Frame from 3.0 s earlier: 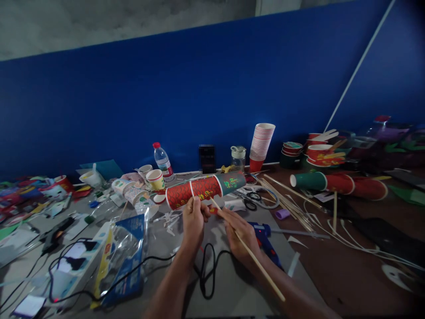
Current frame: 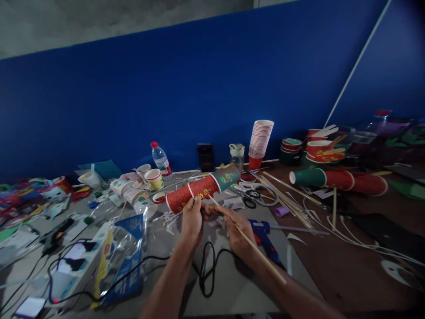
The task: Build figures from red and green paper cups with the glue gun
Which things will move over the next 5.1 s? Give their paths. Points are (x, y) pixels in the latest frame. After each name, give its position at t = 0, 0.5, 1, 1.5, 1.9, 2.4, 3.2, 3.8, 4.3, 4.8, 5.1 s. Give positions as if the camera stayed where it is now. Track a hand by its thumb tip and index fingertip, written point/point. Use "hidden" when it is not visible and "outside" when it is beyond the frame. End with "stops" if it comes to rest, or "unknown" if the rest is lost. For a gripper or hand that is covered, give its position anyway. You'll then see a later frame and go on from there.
red and green paper cup figure: (203, 188) (200, 187) (196, 187) (197, 186) (203, 189) (202, 189) (171, 185) (177, 182) (177, 184) (187, 186) (193, 186)
long wooden stick: (242, 234) (249, 255) (274, 223) (263, 215) stops
black-handled scissors: (247, 198) (247, 198) (247, 198) (247, 198) (247, 198) (247, 198) (247, 198) (247, 198) (247, 198) (247, 198) (232, 194)
left hand: (202, 194)/(205, 207) (200, 194)/(202, 204) (199, 193)/(202, 204) (198, 194)/(200, 202) (204, 195)/(206, 205) (200, 195)/(204, 204) (173, 193)/(180, 200) (178, 192)/(186, 200) (178, 192)/(187, 200) (187, 194)/(194, 202) (192, 194)/(198, 203)
right hand: (224, 216)/(214, 208) (228, 224)/(216, 214) (264, 203)/(250, 198) unknown

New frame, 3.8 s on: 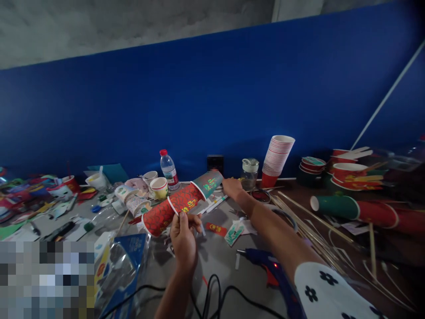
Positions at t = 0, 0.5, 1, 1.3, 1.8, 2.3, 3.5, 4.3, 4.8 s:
red and green paper cup figure: (185, 198) (184, 201) (195, 204) (201, 205) (202, 205) (203, 208) (208, 207) stops
black-handled scissors: (281, 259) (281, 259) (281, 259) (256, 237) hidden hidden (254, 297) (248, 283) (247, 275)
left hand: (185, 211)/(192, 221) (185, 211)/(194, 221) (195, 213)/(201, 223) (200, 215)/(205, 225) (200, 214)/(206, 224) (200, 214)/(205, 226) (205, 215)/(208, 229) stops
right hand: (222, 189)/(224, 184) (246, 202)/(246, 199) unknown

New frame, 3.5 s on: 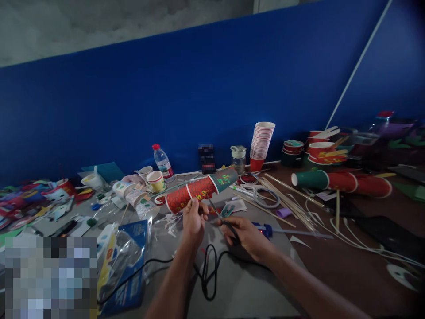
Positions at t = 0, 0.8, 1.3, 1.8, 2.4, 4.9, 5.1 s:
red and green paper cup figure: (201, 190) (200, 189) (200, 189) (209, 192) (211, 193) (195, 189) (196, 188)
black-handled scissors: (226, 224) (225, 222) (225, 222) (227, 220) (227, 221) (238, 207) (238, 207)
right hand: (218, 227)/(216, 228) (220, 224)/(218, 228) (222, 223)/(219, 228) (226, 215)/(223, 224) (225, 222)/(223, 226) (261, 202)/(262, 204) (252, 209)/(253, 202)

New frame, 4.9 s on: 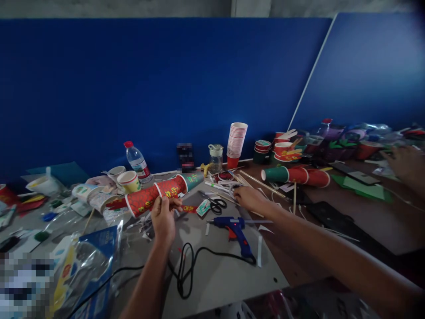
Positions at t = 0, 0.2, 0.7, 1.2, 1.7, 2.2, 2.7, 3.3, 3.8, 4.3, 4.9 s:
long wooden stick: (242, 206) (243, 205) (209, 202) (195, 214) (208, 218) (195, 228) (193, 229) (196, 232) (191, 238) (183, 244) (188, 236)
blue hot glue gun: (234, 225) (234, 225) (234, 225) (234, 225) (234, 225) (234, 225) (234, 225) (239, 229) (259, 219) (242, 206) (219, 207)
right hand: (236, 198)/(236, 200) (227, 205)/(229, 198) (222, 203)/(216, 199) (201, 217)/(188, 208) (200, 211)/(194, 209) (220, 199)/(213, 200) (258, 232)/(251, 230) (236, 237)/(240, 227) (257, 227)/(258, 226) (261, 198)/(232, 200) (216, 219)/(215, 219)

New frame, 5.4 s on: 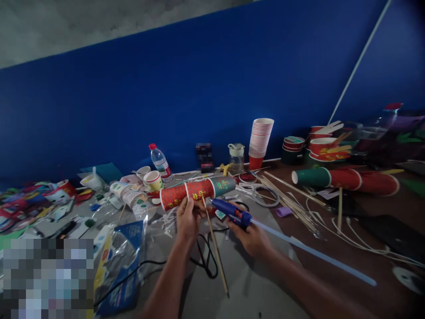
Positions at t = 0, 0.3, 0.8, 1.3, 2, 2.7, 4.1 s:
blue hot glue gun: (234, 214) (235, 214) (234, 213) (235, 213) (233, 213) (247, 231) (228, 218)
right hand: (229, 222)/(224, 206) (229, 221)/(225, 204) (228, 221)/(224, 205) (228, 220)/(224, 207) (227, 220)/(224, 206) (232, 246)/(228, 212) (227, 224)/(224, 211)

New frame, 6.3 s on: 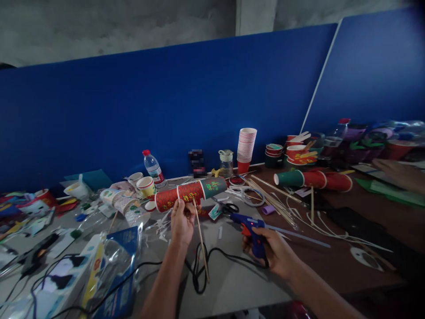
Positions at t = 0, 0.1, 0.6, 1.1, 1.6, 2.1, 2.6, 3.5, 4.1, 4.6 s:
long wooden stick: (201, 239) (201, 239) (200, 239) (200, 240) (199, 240) (200, 240) (200, 241) (198, 243) (209, 240) (212, 241)
blue hot glue gun: (253, 227) (255, 228) (243, 221) (246, 221) (248, 221) (244, 223) (248, 225) stops
right hand: (250, 229)/(246, 228) (251, 228)/(249, 227) (240, 222)/(236, 223) unknown

